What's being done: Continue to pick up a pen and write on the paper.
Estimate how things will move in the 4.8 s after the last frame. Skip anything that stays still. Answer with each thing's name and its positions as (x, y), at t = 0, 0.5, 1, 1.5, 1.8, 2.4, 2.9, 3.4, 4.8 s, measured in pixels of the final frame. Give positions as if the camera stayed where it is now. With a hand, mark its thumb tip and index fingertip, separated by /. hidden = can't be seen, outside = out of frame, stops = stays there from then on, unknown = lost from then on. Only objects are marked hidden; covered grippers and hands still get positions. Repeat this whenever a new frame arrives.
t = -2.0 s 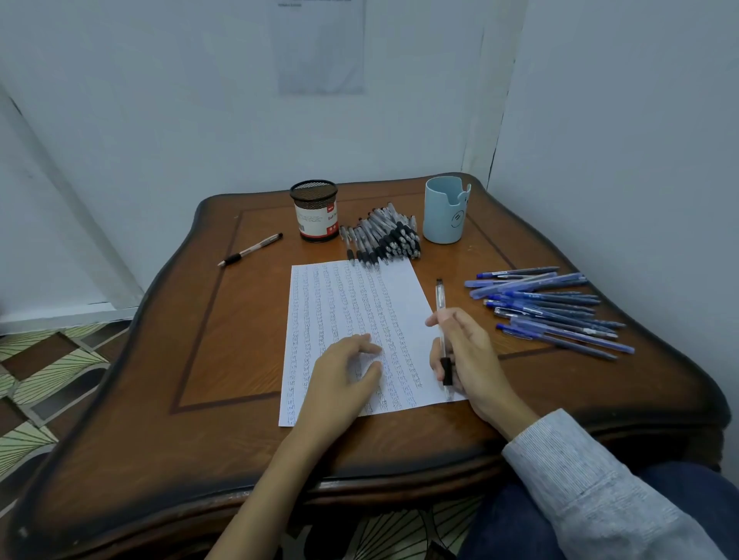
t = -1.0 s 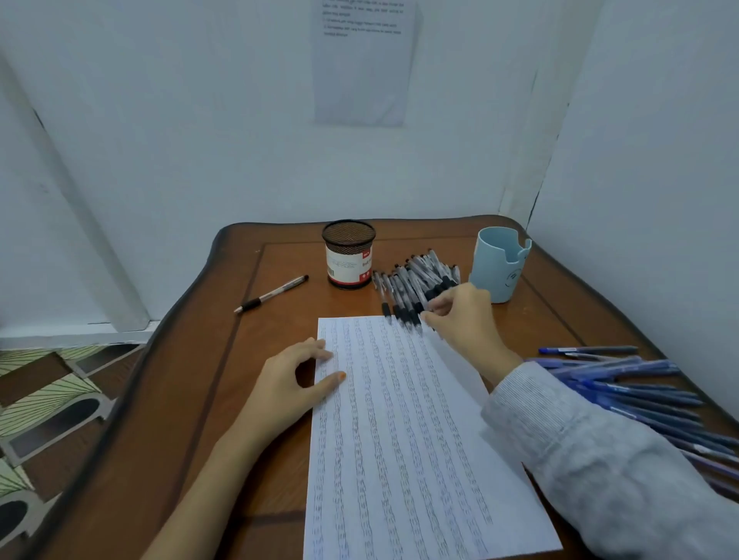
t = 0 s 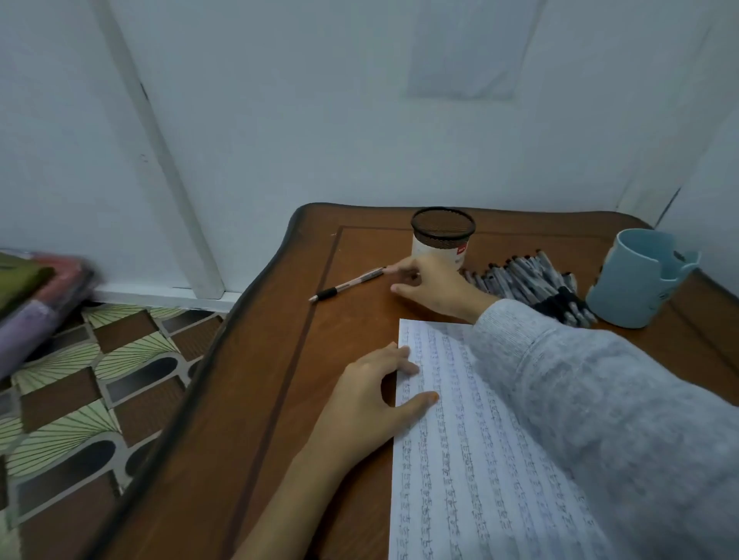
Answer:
clear pen with black grip: (350, 283) (356, 285) (439, 265) (689, 432) outside outside outside outside outside
left hand: (437, 395)/(425, 364) (438, 395)/(423, 362) (438, 401)/(421, 375) (451, 413)/(425, 387) (455, 411)/(422, 418) (587, 551)/(567, 494) outside/(572, 506) outside/(567, 504) outside/(569, 508)
right hand: (392, 284)/(383, 267) (376, 287)/(374, 279) (450, 260)/(448, 249) (647, 299)/(651, 392) outside (650, 516)/outside outside outside (686, 542)/outside

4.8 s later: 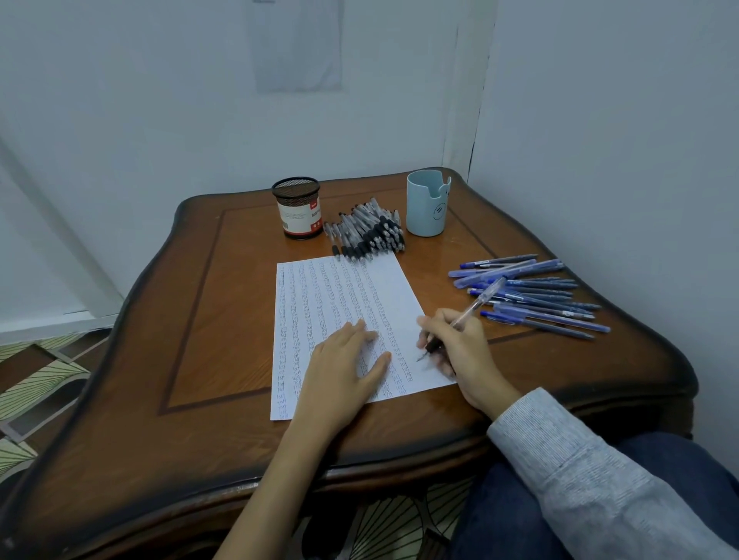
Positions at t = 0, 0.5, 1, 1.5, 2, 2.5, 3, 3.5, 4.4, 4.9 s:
clear pen with black grip: (462, 319) (442, 325) (430, 336) (382, 258) (357, 226) hidden hidden hidden hidden hidden
blue ballpoint pen: (537, 326) (537, 326) (537, 326) (537, 326) (537, 326) (537, 326) (537, 326) (537, 326) (528, 344) (553, 312)
white sheet of paper with handwriting: (350, 327) (351, 327) (353, 334) (358, 338) (358, 338) (358, 338) (381, 342) (407, 338) (404, 336) (416, 337)
left hand: (388, 352)/(378, 329) (378, 343)/(369, 332) (354, 300)/(352, 293) (349, 292)/(338, 277) (349, 291)/(337, 274) (350, 291)/(338, 276) (376, 311)/(359, 284) (420, 338)/(399, 302) (418, 336)/(394, 303) (448, 359)/(432, 333)
right hand: (420, 316)/(435, 336) (433, 296)/(415, 297) (417, 308)/(402, 309) (378, 268)/(384, 260) (359, 227)/(366, 235) (387, 295)/(378, 283) (425, 320)/(427, 312) (497, 319)/(484, 305) (475, 336)/(491, 342) (538, 265)/(491, 281)

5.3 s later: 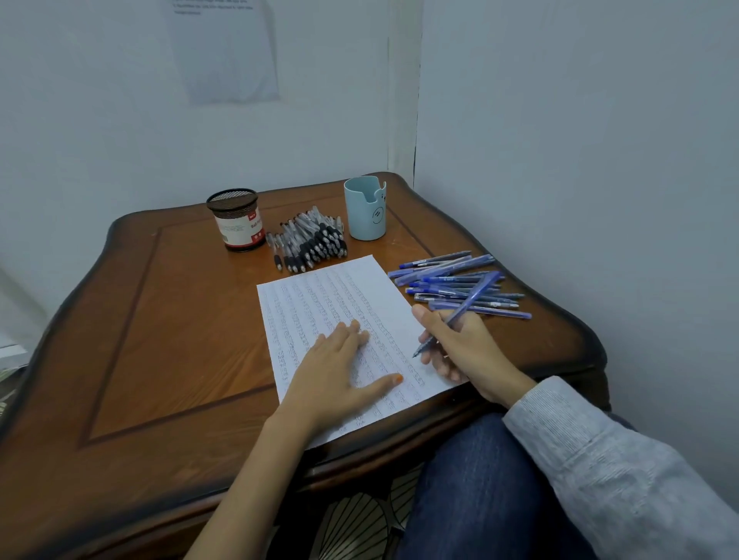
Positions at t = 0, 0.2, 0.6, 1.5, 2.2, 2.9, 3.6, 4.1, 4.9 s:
blue ballpoint pen: (457, 314) (451, 319) (454, 327) (452, 328) (453, 326) (461, 315) (441, 330) (409, 258) (401, 240)
left hand: (397, 373)/(371, 325) (395, 369)/(369, 321) (401, 385)/(368, 320) (401, 385)/(369, 321) (402, 386)/(368, 320) (401, 382)/(369, 321) (347, 314)/(343, 298) (345, 314)/(337, 311) (346, 307)/(339, 292)
right hand: (414, 308)/(422, 339) (397, 335)/(426, 351) (413, 341)/(435, 358) (417, 348)/(434, 360) (418, 347)/(435, 361) (435, 295)/(425, 311) (426, 296)/(415, 312) (403, 264)/(397, 259) (403, 234)/(404, 233)

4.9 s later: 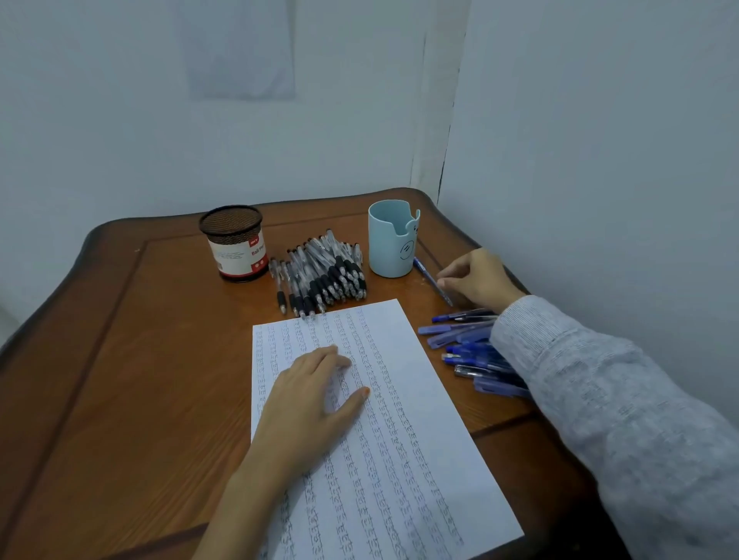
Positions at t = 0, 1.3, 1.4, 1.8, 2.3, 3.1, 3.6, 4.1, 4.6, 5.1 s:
blue ballpoint pen: (468, 314) (446, 375) (453, 391) (528, 424) (513, 453) (510, 451) (516, 451) (522, 449) (503, 451) (500, 476)
white sheet of paper with handwriting: (360, 421) (359, 425) (358, 425) (360, 429) (364, 438) (364, 438) (364, 438) (364, 438) (364, 438) (376, 479)
left hand: (369, 389)/(357, 355) (360, 406)/(347, 412) (369, 417)/(357, 401) (435, 494)/(407, 423) (448, 518)/(407, 423) (449, 518)/(408, 422) (449, 520)/(408, 423) (450, 521)/(409, 424) (439, 507)/(412, 432) (442, 550)/(423, 462)
right hand: (437, 277)/(437, 273) (372, 380)/(396, 403) (380, 398)/(389, 393) (452, 406)/(455, 455) (460, 469)/(490, 507) (457, 473)/(482, 507) (459, 472)/(481, 504) (455, 458)/(485, 496) (484, 411)/(462, 391) (471, 420)/(447, 425)

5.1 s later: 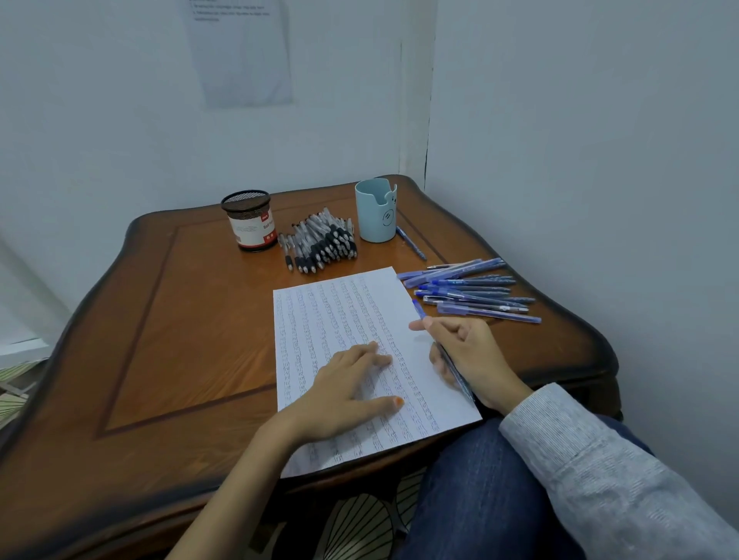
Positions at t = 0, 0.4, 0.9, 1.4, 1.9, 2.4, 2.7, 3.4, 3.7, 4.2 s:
blue ballpoint pen: (445, 352) (442, 344) (431, 249) (421, 234) (416, 239) stops
slim whitish translucent pen: (451, 264) (451, 264) (451, 264) (451, 264) (451, 264) (451, 265) (420, 232) (379, 240) (376, 240) (370, 248)
left hand: (403, 396)/(394, 354) (369, 306)/(368, 293) (374, 292)/(368, 279) (374, 293)/(368, 273) (375, 294)/(367, 274) (374, 295)/(366, 274) (374, 299)/(365, 276) (359, 302)/(350, 286) (351, 302)/(343, 285) (348, 300)/(345, 284)
right hand: (424, 317)/(410, 324) (431, 324)/(407, 312) (425, 244)/(428, 236) (415, 231)/(416, 227) (434, 235)/(433, 236) (435, 264)/(429, 263) (406, 203)/(394, 189) (361, 233)/(352, 262) (343, 246)/(356, 262) (348, 261)/(358, 270)

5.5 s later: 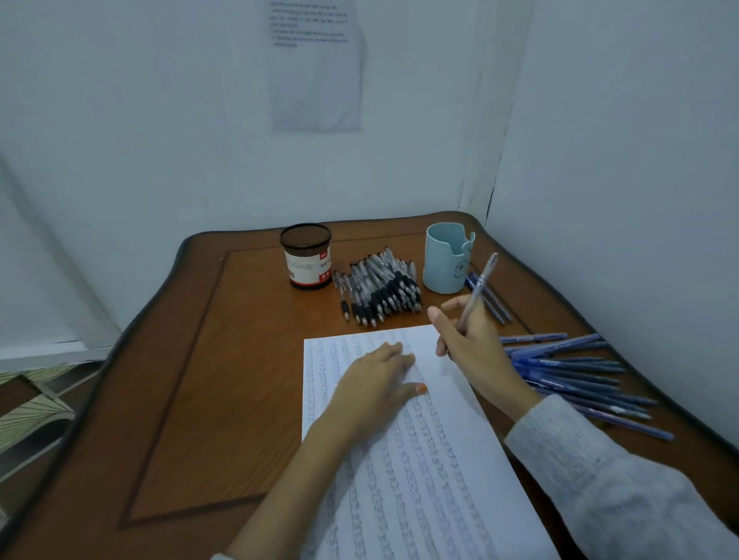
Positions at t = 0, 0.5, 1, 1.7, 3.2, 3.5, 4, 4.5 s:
slim whitish translucent pen: (472, 300) (325, 360) outside outside hidden hidden hidden hidden
white sheet of paper with handwriting: (404, 441) (404, 441) hidden hidden (301, 407) (365, 404) (420, 427) (422, 431)
left hand: (425, 378)/(415, 346) (247, 399)/(249, 376) outside outside (286, 453)/(270, 424) (351, 445)/(333, 420) (415, 425)/(395, 386) (425, 393)/(403, 369)
right hand: (432, 308)/(438, 311) (325, 373)/(318, 359) outside outside (355, 447)/(353, 410) (402, 420)/(414, 410) (472, 416)/(461, 381) (482, 407)/(470, 380)

